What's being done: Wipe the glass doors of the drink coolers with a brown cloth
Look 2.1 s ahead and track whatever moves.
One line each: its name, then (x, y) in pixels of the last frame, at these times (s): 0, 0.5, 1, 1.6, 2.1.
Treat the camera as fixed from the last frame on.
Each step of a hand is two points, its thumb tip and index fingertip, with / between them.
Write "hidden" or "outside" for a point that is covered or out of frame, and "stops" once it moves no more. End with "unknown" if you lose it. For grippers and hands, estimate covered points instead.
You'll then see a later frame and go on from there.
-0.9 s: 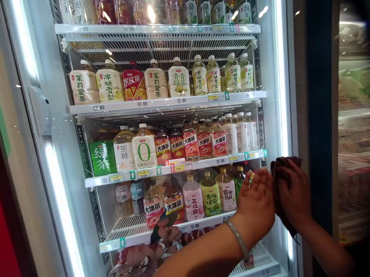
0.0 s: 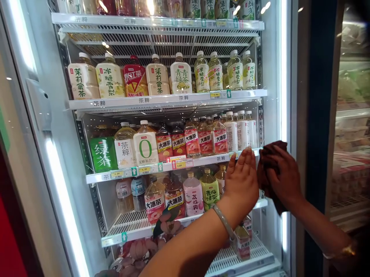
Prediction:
brown cloth: (272, 173) (265, 174) (257, 175) (239, 169) (228, 176)
left hand: (251, 174)/(252, 154) (235, 173)/(238, 152) (232, 174)/(233, 152) (213, 173)/(213, 150) (200, 177)/(202, 154)
right hand: (268, 166)/(264, 156) (261, 167)/(258, 155) (250, 169)/(248, 158) (231, 157)/(233, 143) (221, 163)/(220, 150)

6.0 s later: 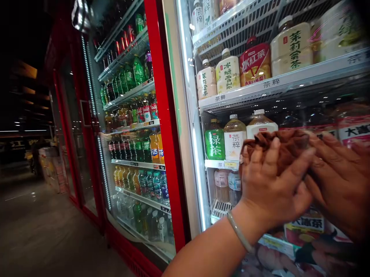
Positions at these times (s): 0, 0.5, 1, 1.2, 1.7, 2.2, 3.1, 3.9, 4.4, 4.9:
brown cloth: (277, 154) (255, 155) (246, 156) (235, 168) (225, 173) (208, 164) (207, 136) (233, 121) (250, 130) (267, 118)
left hand: (292, 179)/(300, 151) (276, 176)/(279, 151) (261, 177)/(261, 150) (244, 179)/(247, 157) (232, 179)/(228, 156) (221, 171)/(219, 149) (214, 136)/(211, 118) (243, 110)/(235, 89) (216, 99)/(221, 77) (230, 81)/(239, 75)
right hand: (300, 170)/(293, 147) (296, 169)/(296, 145) (269, 168)/(261, 149) (254, 163)/(245, 147) (250, 171)/(240, 153) (249, 175)/(233, 160) (229, 143)/(221, 125) (242, 113)/(238, 79) (239, 116)/(229, 98) (244, 110)/(233, 99)

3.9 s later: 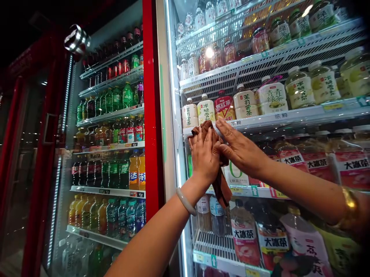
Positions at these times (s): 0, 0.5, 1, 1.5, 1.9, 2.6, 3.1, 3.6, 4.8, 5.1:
brown cloth: (212, 152) (225, 160) (235, 152) (256, 148) (266, 151) (277, 122) (287, 122) (290, 128) (316, 114) (302, 131)
left hand: (218, 144)/(212, 128) (198, 137)/(201, 120) (208, 126)/(214, 120) (227, 129)/(222, 114) (228, 133)/(224, 115) (249, 117)/(246, 97) (264, 118)/(264, 95) (263, 118)/(261, 98) stops
right hand: (218, 148)/(213, 123) (216, 149)/(208, 134) (219, 144)/(211, 135) (236, 137)/(228, 133) (246, 139)/(237, 133) (265, 115)/(260, 110) (276, 108)/(274, 101) (275, 117)/(273, 111) (290, 104)/(286, 102) (278, 117)/(270, 114)

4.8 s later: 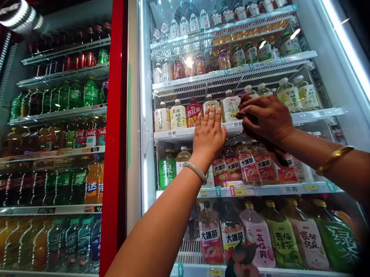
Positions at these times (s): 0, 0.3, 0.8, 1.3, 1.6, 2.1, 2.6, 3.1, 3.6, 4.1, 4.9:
brown cloth: (257, 125) (248, 139) (253, 137) (250, 141) (252, 121) (250, 121) (273, 121) (281, 133) (292, 131) (306, 133) (296, 119)
left hand: (222, 127)/(219, 110) (221, 128)/(219, 110) (221, 127)/(220, 110) (221, 128)/(220, 109) (220, 128)/(220, 109) (229, 124)/(229, 105) (258, 113)/(255, 95) (262, 115)/(259, 97) (261, 115)/(259, 98) (261, 116)/(259, 98) (262, 116)/(264, 97)
right hand: (240, 117)/(238, 114) (231, 127)/(227, 124) (231, 126)/(228, 123) (233, 130)/(229, 128) (240, 109)/(240, 105) (239, 111)/(237, 107) (262, 109)/(259, 105) (268, 116)/(265, 112) (273, 117)/(268, 115) (286, 117)/(280, 114) (285, 107)/(282, 103)

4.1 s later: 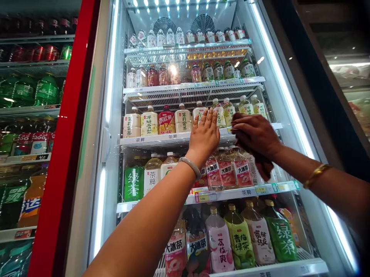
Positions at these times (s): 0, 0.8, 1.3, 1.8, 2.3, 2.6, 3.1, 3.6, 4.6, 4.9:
brown cloth: (251, 145) (244, 132) (256, 129) (275, 125) (287, 126) (293, 142) (308, 144) (306, 149) (301, 157) (299, 170)
left hand: (218, 128)/(217, 112) (218, 128)/(220, 112) (239, 127)/(240, 112) (248, 136)/(249, 120) (248, 136)/(250, 120) (249, 137)/(255, 122) (274, 146)/(276, 130) (273, 146)/(276, 130) (272, 147)/(275, 132) (266, 155)/(270, 140)
right hand: (236, 130)/(234, 127) (236, 121)/(235, 118) (251, 116)/(250, 111) (268, 111)/(267, 109) (285, 112)/(286, 107) (278, 127)/(277, 120) (293, 125)/(293, 120) unknown

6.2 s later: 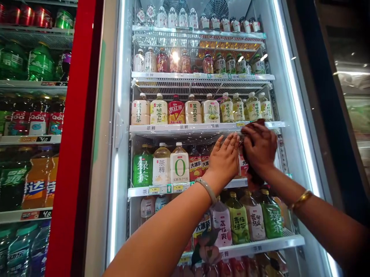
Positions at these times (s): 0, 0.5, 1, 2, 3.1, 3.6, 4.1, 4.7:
brown cloth: (253, 151) (248, 151) (234, 143) (212, 162) (213, 161) (214, 167) (213, 168) (198, 155)
left hand: (237, 154)/(239, 139) (232, 157)/(232, 137) (257, 159)/(247, 132) (229, 168)/(228, 151) (227, 152)/(230, 143) (228, 164)/(233, 149) (224, 165)/(232, 151) (214, 149)/(218, 138)

